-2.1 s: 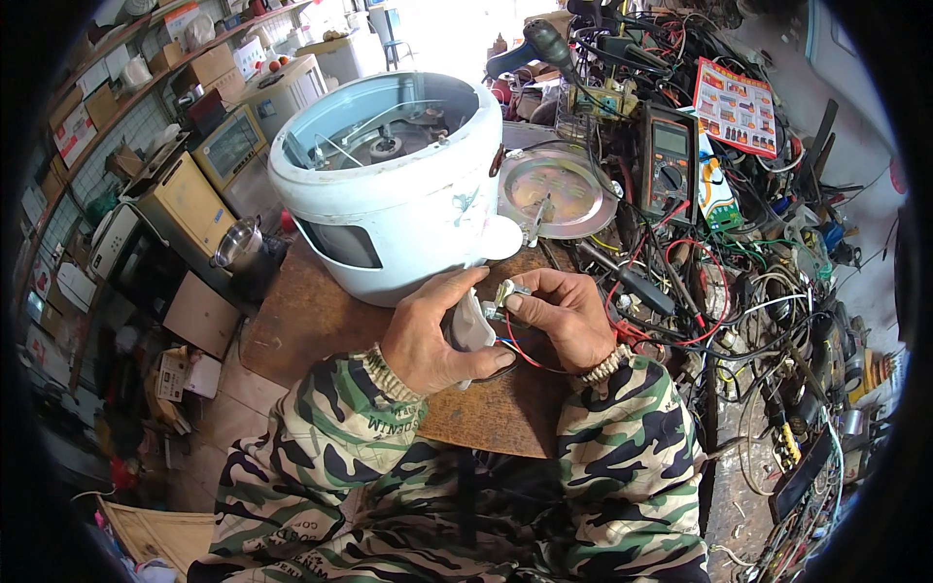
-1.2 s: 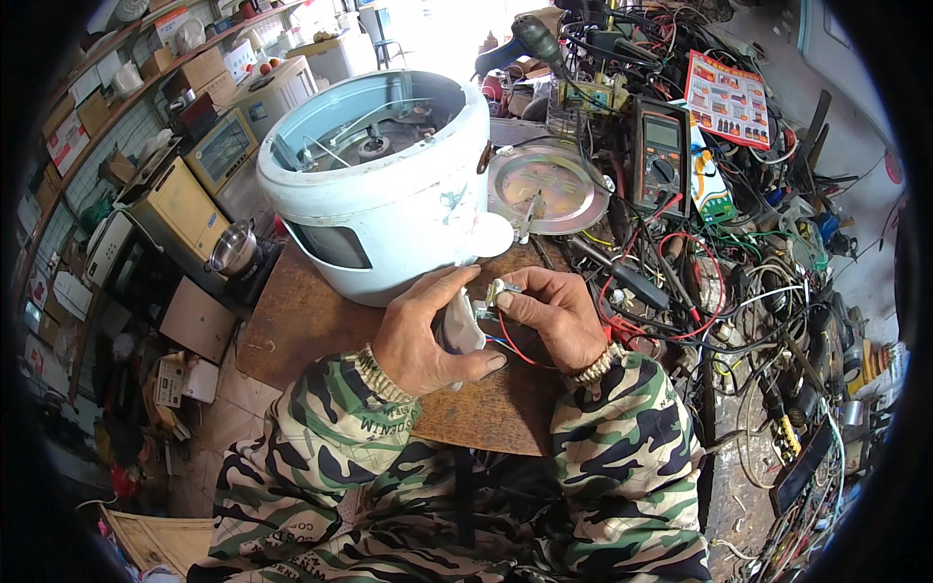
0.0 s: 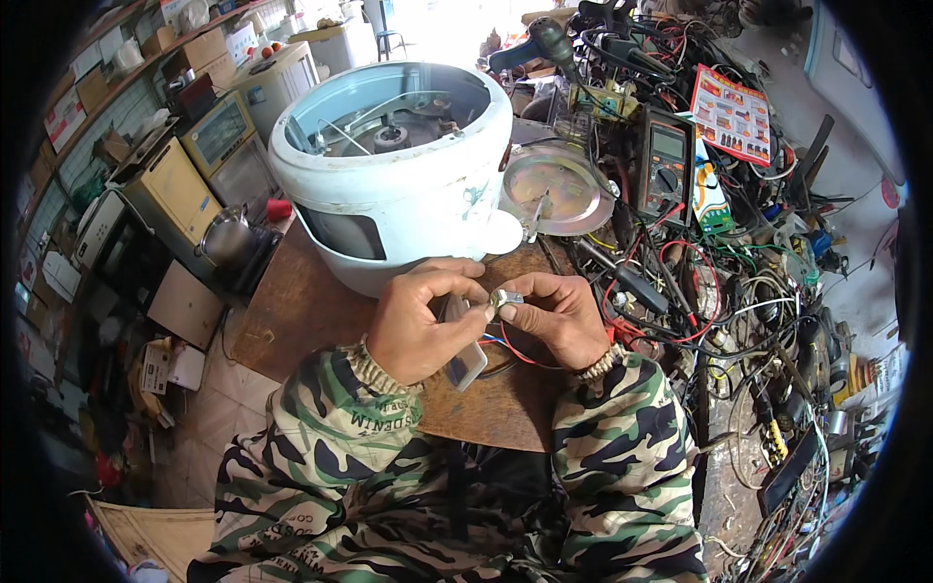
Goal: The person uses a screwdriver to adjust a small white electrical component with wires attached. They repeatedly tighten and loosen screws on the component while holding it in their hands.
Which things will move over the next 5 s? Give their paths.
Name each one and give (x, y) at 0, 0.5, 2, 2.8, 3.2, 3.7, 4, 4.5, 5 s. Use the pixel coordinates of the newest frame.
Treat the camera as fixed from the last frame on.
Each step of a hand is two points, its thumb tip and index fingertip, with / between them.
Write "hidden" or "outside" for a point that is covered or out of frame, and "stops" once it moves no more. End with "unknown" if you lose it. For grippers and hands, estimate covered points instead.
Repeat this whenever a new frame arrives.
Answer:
white switch assembly with panel and wires: (493, 303) (487, 309) (478, 295) (477, 295) (493, 294) (505, 286) stops
left hand: (482, 312)/(479, 297) (478, 316)/(476, 300) (470, 303)/(472, 281) (473, 301)/(475, 278) (482, 300)/(482, 281) (485, 292)/(486, 279) (488, 289)/(485, 280) (497, 282)/(490, 285) (488, 286)/(486, 279)
right hand: (502, 313)/(493, 301) (500, 314)/(489, 301) (493, 302)/(489, 298) (493, 298)/(488, 291) (503, 299)/(498, 293) (512, 294)/(505, 283) (515, 289)/(508, 275) stops

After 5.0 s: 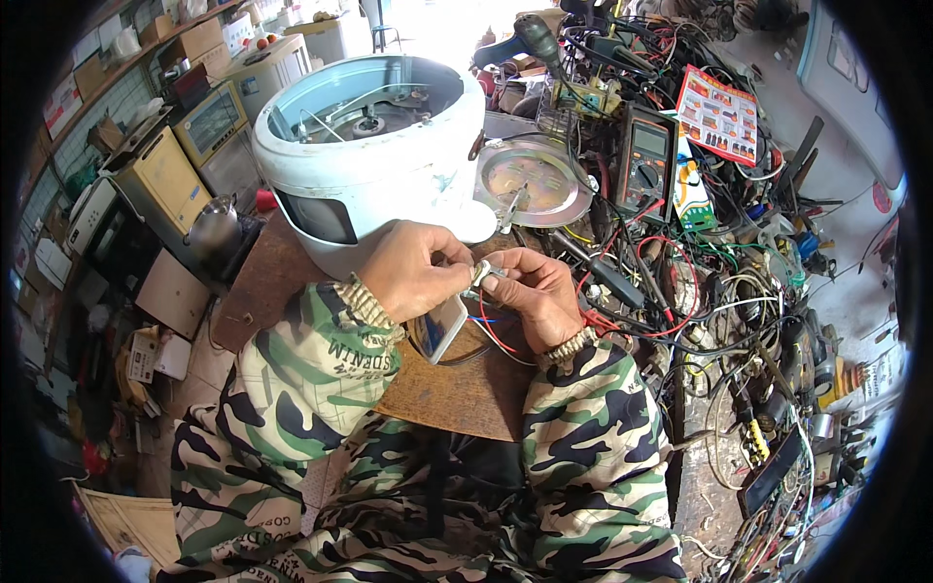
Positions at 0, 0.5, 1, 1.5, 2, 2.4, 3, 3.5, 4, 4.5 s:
white switch assembly with panel and wires: (480, 274) (464, 284) (449, 300) (441, 297) (448, 296) (451, 297) (460, 301) stops
left hand: (462, 274)/(460, 268) (449, 287)/(448, 277) (441, 314)/(441, 285) (435, 311)/(437, 285) (442, 313)/(442, 288) stops
right hand: (488, 282)/(484, 265) (476, 293)/(474, 281) (461, 315)/(459, 300) (457, 309)/(453, 302) (459, 307)/(457, 294) (465, 308)/(464, 283) stops

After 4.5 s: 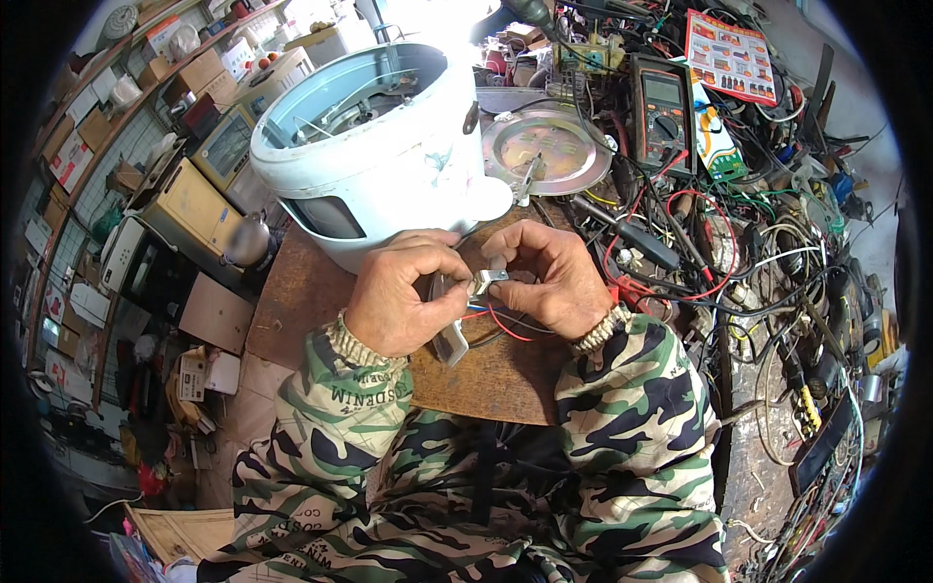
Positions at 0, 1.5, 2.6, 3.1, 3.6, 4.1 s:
white switch assembly with panel and wires: (478, 283) (471, 276) (484, 269) (486, 265) (490, 265) (495, 266)
left hand: (459, 291)/(460, 276) (451, 278)/(455, 262) (472, 280)/(468, 260) (477, 277)/(465, 260) (480, 277)/(472, 259) (486, 278)/(475, 260)
right hand: (492, 291)/(485, 258) (492, 283)/(489, 274) (500, 271)/(496, 253) (502, 272)/(498, 252) stops

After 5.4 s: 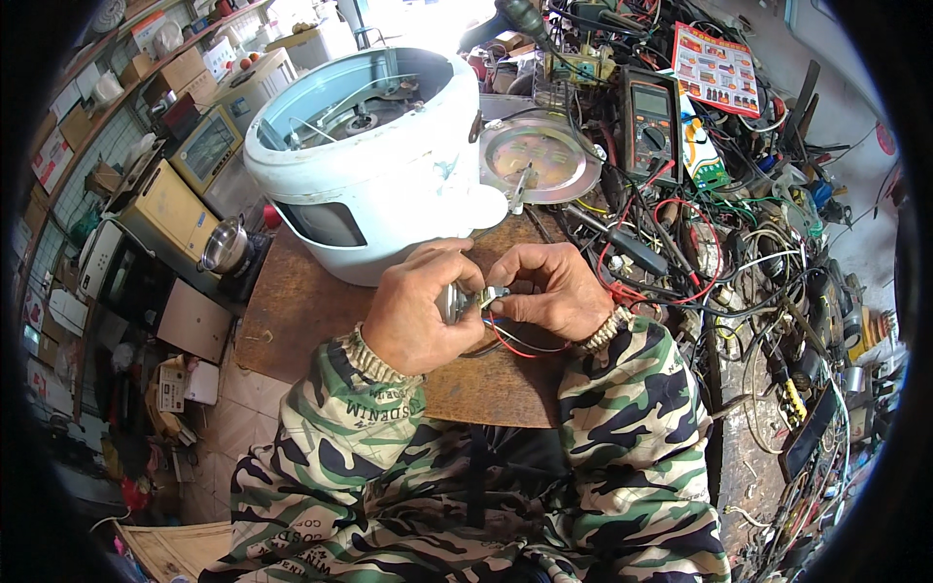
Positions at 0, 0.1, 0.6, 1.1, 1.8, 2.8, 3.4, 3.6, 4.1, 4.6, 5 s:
white switch assembly with panel and wires: (485, 297) (487, 299) (483, 283) (479, 268) (496, 265) (502, 262) (495, 263) (496, 264) (506, 264) stops
left hand: (473, 305)/(471, 283) (471, 304)/(469, 282) (472, 294)/(469, 272) (474, 272)/(476, 251) (497, 279)/(497, 251) (493, 269)/(492, 251) (488, 272)/(490, 246) (489, 274)/(490, 248) (497, 274)/(498, 249) (505, 275)/(500, 254) (505, 273)/(500, 251)
right hand: (495, 313)/(496, 294) (494, 315)/(496, 295) (494, 294)/(488, 273) (499, 268)/(491, 250) (522, 263)/(512, 245) (516, 261)/(520, 259) (511, 264)/(502, 248) (514, 263)/(504, 248) (524, 266)/(516, 245) stops

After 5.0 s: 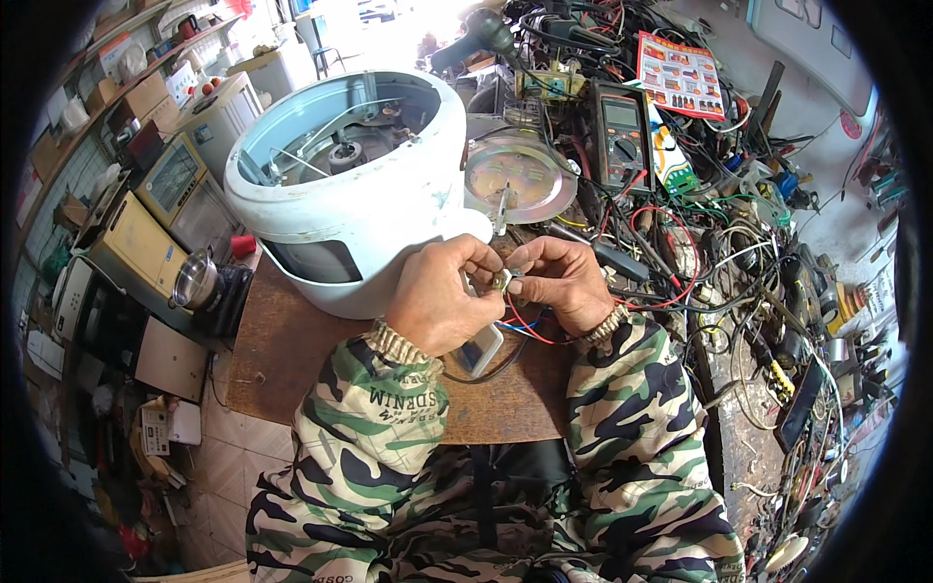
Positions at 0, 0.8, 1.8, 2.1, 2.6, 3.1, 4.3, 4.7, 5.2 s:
white switch assembly with panel and wires: (500, 283) (480, 302) (475, 303) (475, 306) (480, 308) (479, 300) (479, 299) (490, 287) (491, 283)
left hand: (497, 294)/(488, 272) (493, 345)/(474, 266) (488, 351)/(476, 267) (488, 352)/(481, 278) (488, 348)/(485, 286) (469, 307)/(473, 285) (469, 305)/(470, 281) (465, 291)/(468, 268) (471, 285)/(472, 264)
right hand: (511, 286)/(509, 264) (500, 286)/(490, 263) (501, 288)/(490, 262) (495, 303)/(482, 274) (493, 310)/(482, 269) (490, 314)/(478, 271) (489, 310)/(481, 271) (486, 302)/(479, 266) (489, 294)/(481, 259)

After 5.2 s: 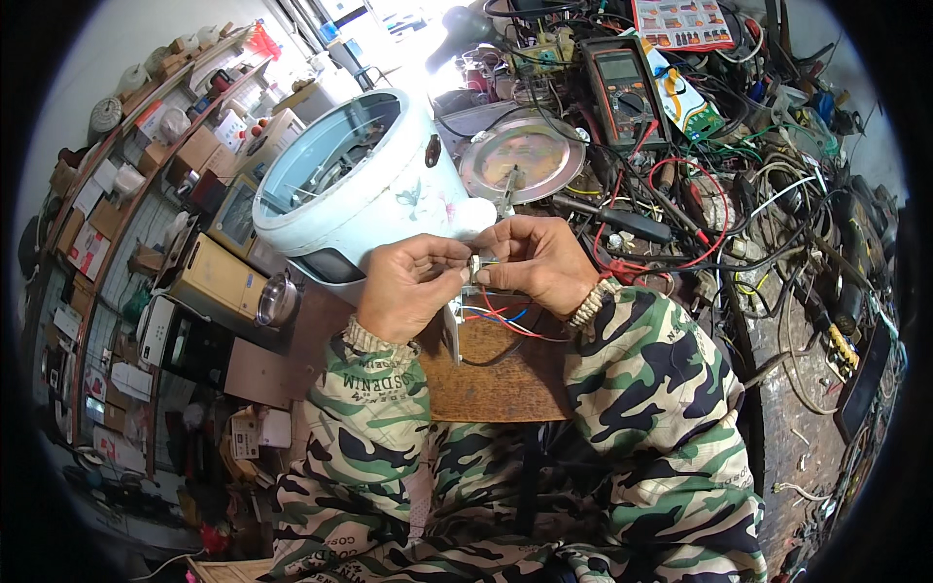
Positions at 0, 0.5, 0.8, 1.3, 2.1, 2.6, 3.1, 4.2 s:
white switch assembly with panel and wires: (472, 271) (460, 277) (455, 276) (458, 274) (451, 282) (443, 286) stops
left hand: (451, 277)/(452, 256) (451, 283)/(453, 260) (449, 281)/(451, 259) (446, 272)/(452, 259) (450, 305)/(436, 278) (438, 301)/(427, 272) (429, 299)/(430, 273) (433, 294)/(436, 276)
right hand: (470, 283)/(459, 250) (469, 286)/(460, 254) (464, 284)/(460, 251) (465, 283)/(463, 252) (463, 294)/(455, 260) (458, 296)/(448, 266) (458, 296)/(451, 263) (459, 301)/(454, 279)

